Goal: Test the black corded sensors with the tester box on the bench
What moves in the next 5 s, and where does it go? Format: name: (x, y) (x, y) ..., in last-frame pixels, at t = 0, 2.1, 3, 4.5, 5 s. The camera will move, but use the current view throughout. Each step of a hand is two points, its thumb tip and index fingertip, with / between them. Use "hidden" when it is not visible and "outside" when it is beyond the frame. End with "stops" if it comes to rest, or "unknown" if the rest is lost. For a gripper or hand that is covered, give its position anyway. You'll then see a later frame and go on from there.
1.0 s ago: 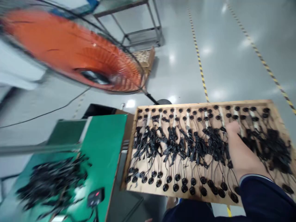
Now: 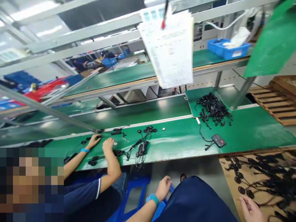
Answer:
black corded round sensor: (144, 143) (137, 137) (141, 107) (174, 138) (177, 138)
left hand: (171, 181)/(171, 181) (142, 128)/(141, 131) (143, 111)/(143, 113) unknown
right hand: (239, 199)/(238, 198) (191, 150)/(193, 152) (159, 139)/(164, 127) (184, 150)/(184, 148) unknown

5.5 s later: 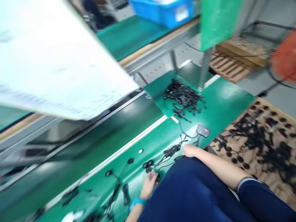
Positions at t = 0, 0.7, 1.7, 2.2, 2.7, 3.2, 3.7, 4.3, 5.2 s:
black corded round sensor: (164, 157) (159, 158) (158, 145) (162, 148) (164, 146) stops
black corded round sensor: hidden hidden (169, 161) (169, 161) (169, 161) (169, 161) (170, 161) (175, 159) (174, 158)
right hand: (183, 154)/(186, 154) (174, 150)/(173, 147) (167, 139)/(168, 136) (170, 137)/(170, 134) unknown

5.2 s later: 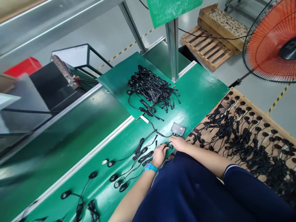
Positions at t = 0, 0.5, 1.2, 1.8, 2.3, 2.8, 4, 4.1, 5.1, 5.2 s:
black corded round sensor: (146, 163) (146, 163) (148, 161) (148, 161) (148, 158) (149, 158) (152, 156) (151, 156) stops
small silver-white test piece: (105, 162) (105, 162) (105, 162) (103, 170) (121, 185) (123, 184) (127, 181) (127, 181) (125, 183) (125, 184)
left hand: (168, 147)/(169, 145) (169, 145)/(169, 147) (117, 155)/(116, 153) (103, 171)/(107, 170) (124, 187)/(127, 185) (126, 183)/(125, 180) (129, 180)/(126, 179) (129, 179)/(126, 179) (124, 183)/(127, 181) (123, 184)/(128, 182)
right hand: (170, 143)/(169, 143) (170, 144)/(170, 146) (178, 145)/(177, 142) (188, 155)/(190, 153) unknown

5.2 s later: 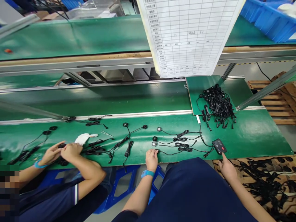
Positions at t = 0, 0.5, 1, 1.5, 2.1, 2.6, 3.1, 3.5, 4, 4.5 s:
black corded round sensor: (177, 145) (177, 145) (177, 145) (177, 145) (177, 145) (178, 146) (182, 145) stops
small silver-white test piece: (155, 152) (153, 143) (153, 144) (157, 145) stops
left hand: (157, 151)/(158, 152) (153, 143)/(153, 144) (153, 145)/(152, 145) (194, 152)/(194, 150) (200, 153)/(199, 154) (199, 150)/(196, 149) (199, 150)/(200, 150) (201, 151)/(201, 152) (203, 151)/(202, 151) (203, 149)/(202, 151)
right hand: (220, 160)/(223, 153) (212, 163)/(211, 156) (211, 161)/(211, 157) (205, 154)/(204, 153) (204, 154)/(204, 155) (206, 153)/(204, 152) (205, 150)/(203, 149) stops

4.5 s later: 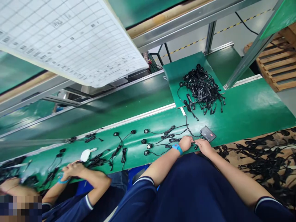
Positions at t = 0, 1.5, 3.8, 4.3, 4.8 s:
left hand: (193, 141)/(193, 143) (153, 146)/(151, 144) (143, 143)/(145, 143) (146, 144)/(146, 141) (192, 146)/(192, 144)
right hand: (196, 142)/(193, 142) (210, 146)/(211, 139) unknown

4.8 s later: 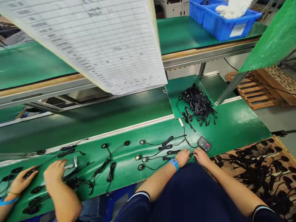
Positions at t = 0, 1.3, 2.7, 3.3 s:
black corded round sensor: (160, 150) (160, 150) (167, 150) (167, 150)
left hand: (190, 157)/(190, 155) (190, 151)/(189, 153) (190, 152)/(189, 156) (156, 151)/(148, 146)
right hand: (195, 155)/(194, 154) (194, 151)/(191, 150) (194, 154)/(191, 153) (206, 157)/(206, 151)

